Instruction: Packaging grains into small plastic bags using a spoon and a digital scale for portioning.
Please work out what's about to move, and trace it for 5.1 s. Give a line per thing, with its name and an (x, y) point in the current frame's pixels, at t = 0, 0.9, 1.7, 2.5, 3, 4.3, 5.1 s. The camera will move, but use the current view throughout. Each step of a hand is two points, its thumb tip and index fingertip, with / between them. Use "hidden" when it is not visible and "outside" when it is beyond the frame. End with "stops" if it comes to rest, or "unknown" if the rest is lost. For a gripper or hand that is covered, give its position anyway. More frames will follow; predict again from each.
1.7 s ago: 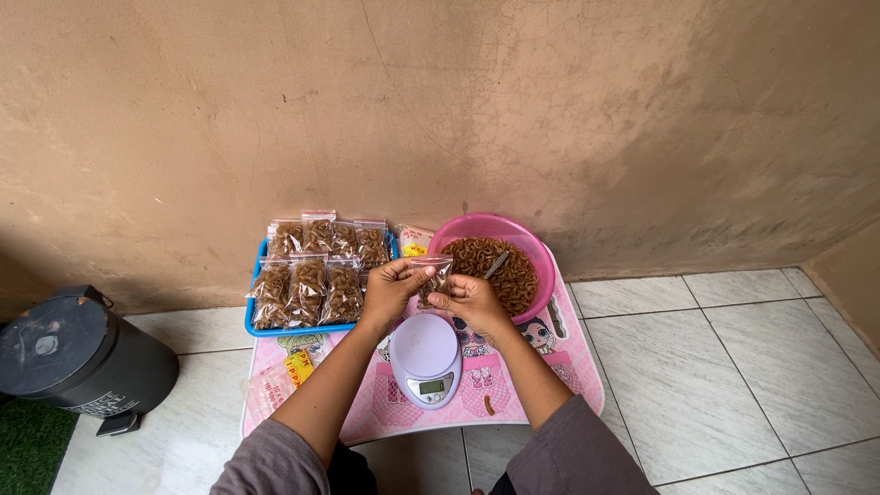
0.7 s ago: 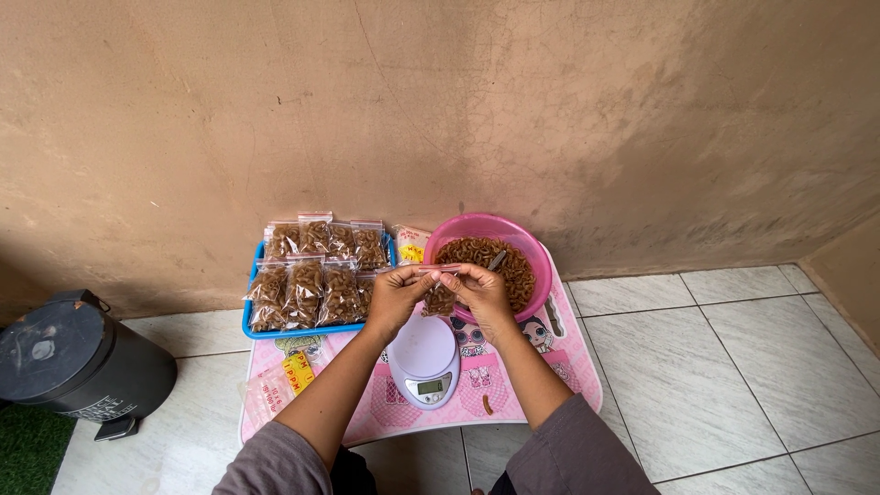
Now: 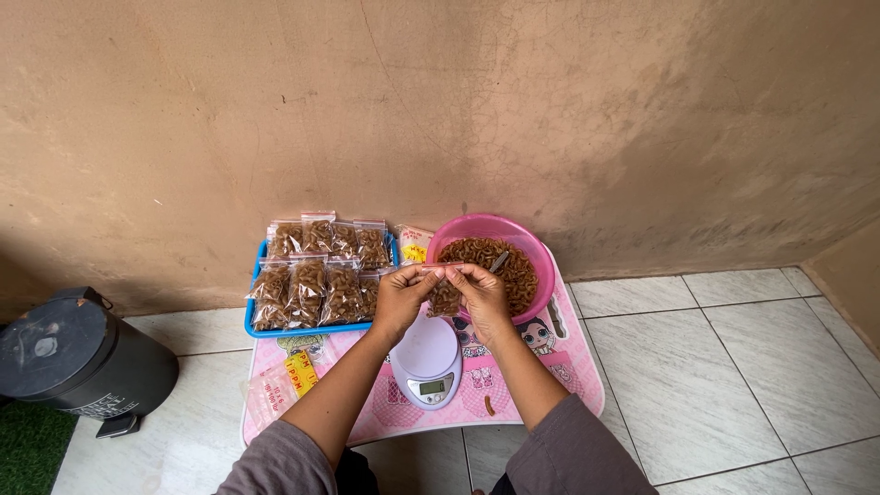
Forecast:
small zip bag filled with brown grains: (444, 290) (445, 289) (449, 289) (410, 278) (371, 284) (367, 294) (367, 294)
thin plastic bag pack with yellow label: (283, 385) (283, 385) (283, 385) (283, 385) (283, 385) (292, 386) (312, 387)
left hand: (442, 269)/(442, 268) (440, 266)/(442, 269) (432, 265)/(440, 268) (384, 256)/(389, 258) (297, 251)/(305, 252) (288, 406)/(277, 353) (301, 365)/(302, 359)
right hand: (450, 272)/(448, 270) (451, 268)/(447, 267) (463, 266)/(454, 262) (419, 292)/(421, 281) (376, 283)/(392, 269) (366, 361)/(360, 357) (364, 354)/(363, 347)

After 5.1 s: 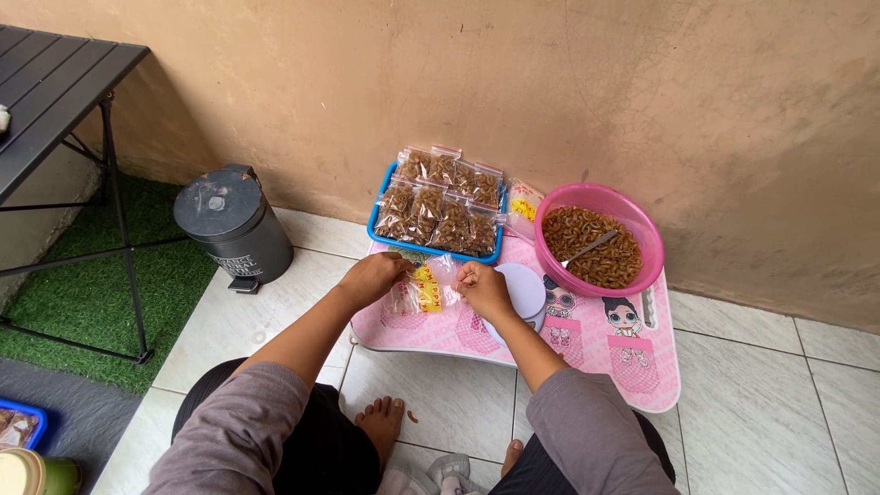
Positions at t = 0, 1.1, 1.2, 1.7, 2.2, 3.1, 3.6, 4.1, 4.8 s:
thin plastic bag pack with yellow label: (419, 290) (433, 279) (433, 279) (436, 276) (417, 282) (418, 299) (416, 307) (412, 305) (406, 303)
small clear zip bag: hidden hidden hidden (458, 270) (470, 266) (459, 277) (432, 282) hidden hidden
left hand: (405, 276)/(407, 272) (428, 262)/(432, 256) (428, 261)/(432, 254) (425, 261)/(427, 251) (400, 272)/(403, 267) (408, 290)/(386, 291) (389, 300)/(401, 282) (391, 335)/(398, 285) (389, 333)/(387, 280)
right hand: (456, 288)/(457, 281) (464, 295)/(443, 279) (465, 296)/(443, 279) (469, 287)/(449, 277) (494, 268)/(493, 258) (482, 275)/(483, 266) (447, 302)/(444, 292) (422, 339)/(434, 289) (432, 329)/(425, 297)

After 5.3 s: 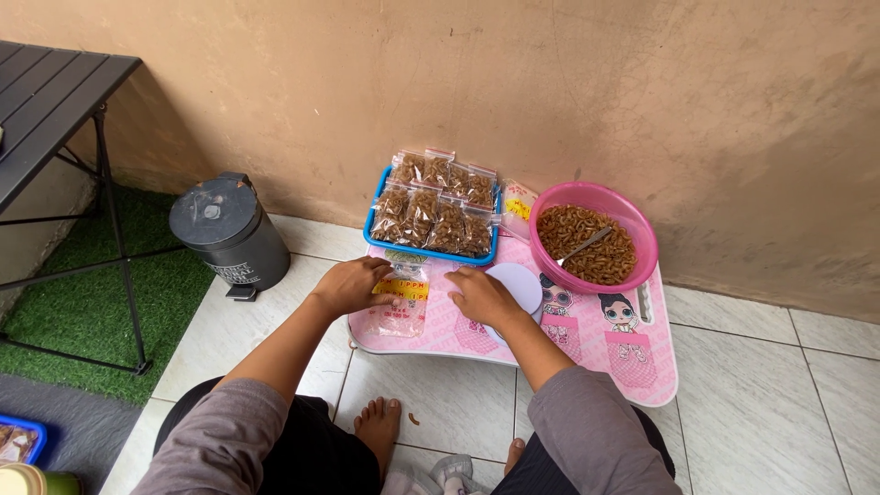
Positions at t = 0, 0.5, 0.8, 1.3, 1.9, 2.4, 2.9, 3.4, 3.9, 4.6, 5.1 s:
thick plastic bag pack with yellow label: (517, 208) (517, 208) (517, 208) (517, 208) (518, 207) (522, 208) (503, 203) (458, 252) (406, 291) (407, 299) (418, 305)
left hand: (398, 302)/(388, 272) (470, 240)/(469, 230) (486, 204)/(489, 207) (491, 192)/(501, 209) (485, 186)/(497, 207) (481, 187)/(496, 208) (474, 174)/(472, 186) (439, 250)/(428, 255) (383, 297)/(371, 298) (402, 291)/(391, 279) (427, 306)/(431, 300)
right hand: (456, 295)/(447, 279) (501, 254)/(499, 235) (500, 255)/(509, 238) (507, 253)/(525, 239) (501, 238)/(505, 243) (524, 225)/(518, 231) (504, 221)/(502, 224) (474, 264)/(476, 262) (430, 294)/(443, 288) (446, 304)/(445, 300) (443, 303)/(446, 295)

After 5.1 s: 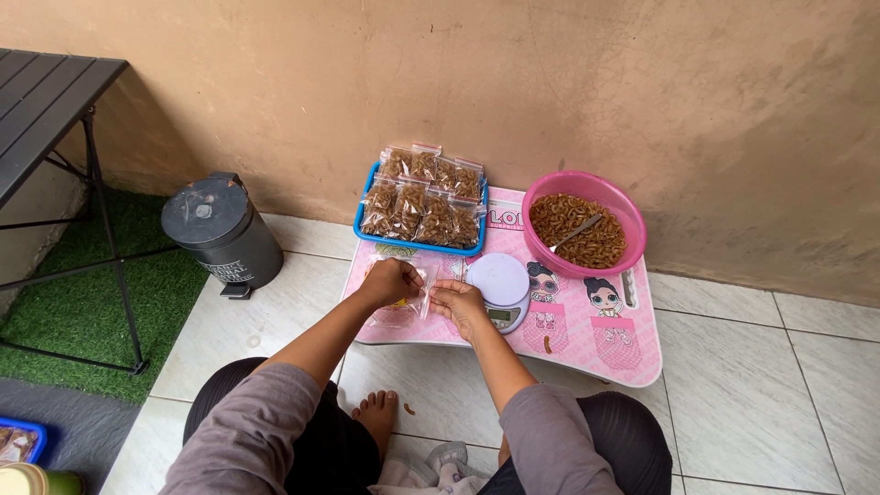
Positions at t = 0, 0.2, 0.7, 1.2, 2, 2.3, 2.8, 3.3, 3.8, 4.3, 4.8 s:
thick plastic bag pack with yellow label: (406, 293) (405, 295) (405, 296) (405, 294) (400, 293) (396, 286) (386, 284) (376, 282) stops
small clear zip bag: hidden hidden hidden hidden (425, 289) (428, 286) (439, 283) (440, 282) (452, 278) (451, 277) (490, 256)
left hand: (415, 294)/(418, 288) (417, 297)/(421, 289) (419, 289)/(421, 290) (418, 286)/(415, 291) (413, 282)/(404, 272) (393, 312)/(401, 268) (379, 307)/(387, 268) (419, 293)/(423, 262) (441, 308)/(447, 270) (446, 298)/(452, 265) (492, 277)/(498, 241)
right hand: (431, 291)/(434, 283) (429, 290)/(434, 283) (425, 288)/(430, 281) (433, 288)/(435, 282) (439, 296)/(434, 286) (446, 292)/(441, 282) (449, 293)/(444, 283) (462, 284)/(464, 272) (476, 297)/(472, 282) (481, 290)/(475, 281) (497, 259)/(497, 252)

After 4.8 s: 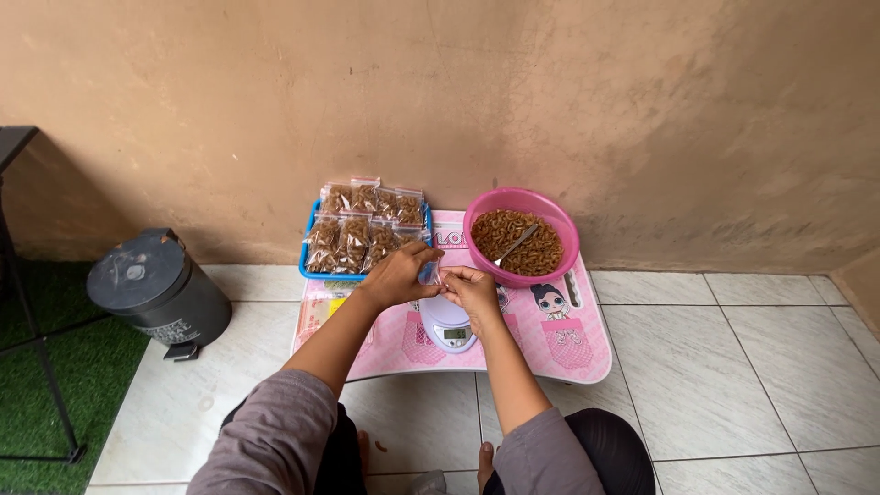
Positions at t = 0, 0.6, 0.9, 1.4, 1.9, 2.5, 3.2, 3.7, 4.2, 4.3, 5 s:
small clear zip bag: (435, 274) (481, 244) (474, 244) (473, 238) (473, 241) (472, 242) (458, 234) stops
metal spoon: (516, 245) (516, 245) (516, 245) (516, 245) (516, 245) (516, 245) (516, 245) (516, 248) (558, 235) (556, 236) (514, 243)
left hand: (438, 293)/(439, 258) (479, 247)/(476, 248) (467, 242)/(467, 244) (468, 243)/(463, 237) (471, 256)/(472, 229) (473, 254)/(471, 231) (462, 247)/(459, 227) (461, 249)/(459, 228) stops
right hand: (441, 275)/(441, 269) (485, 244)/(487, 237) (478, 241)/(480, 237) (488, 243)/(489, 238) (482, 246)/(483, 243) (485, 245)/(485, 242) (522, 246)/(526, 249) (519, 236)/(523, 240) (560, 227)/(562, 228) (552, 232)/(552, 234) (513, 240)/(512, 237)

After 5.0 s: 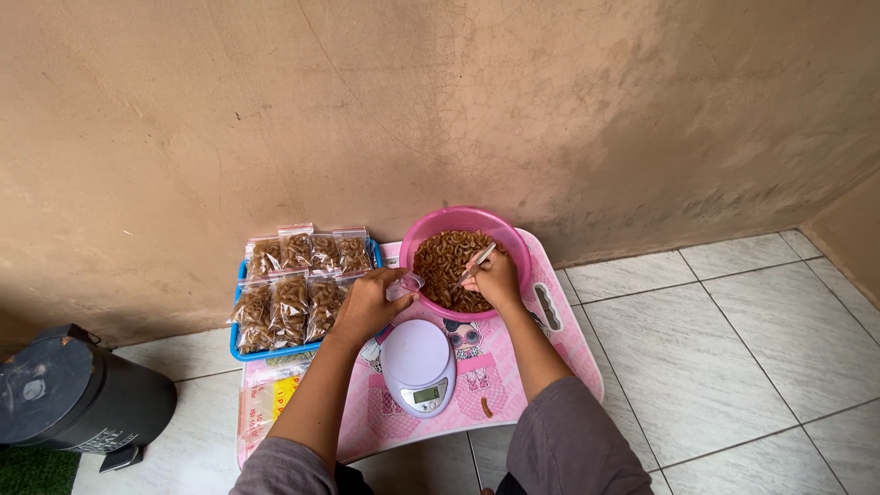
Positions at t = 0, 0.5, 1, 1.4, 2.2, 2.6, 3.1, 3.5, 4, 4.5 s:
metal spoon: (474, 265) (478, 263) (461, 271) (461, 260) (447, 262) (445, 259) (467, 263) (454, 267) (459, 258) (449, 262)
right hand: (473, 264)/(472, 259) (487, 254)/(489, 249) (477, 259)/(480, 257) (484, 245)/(488, 242) (471, 244)/(475, 239) (473, 240)/(478, 235) (473, 257)/(474, 251) (471, 257)/(474, 254) (484, 242)/(490, 239) (472, 242)/(477, 238)

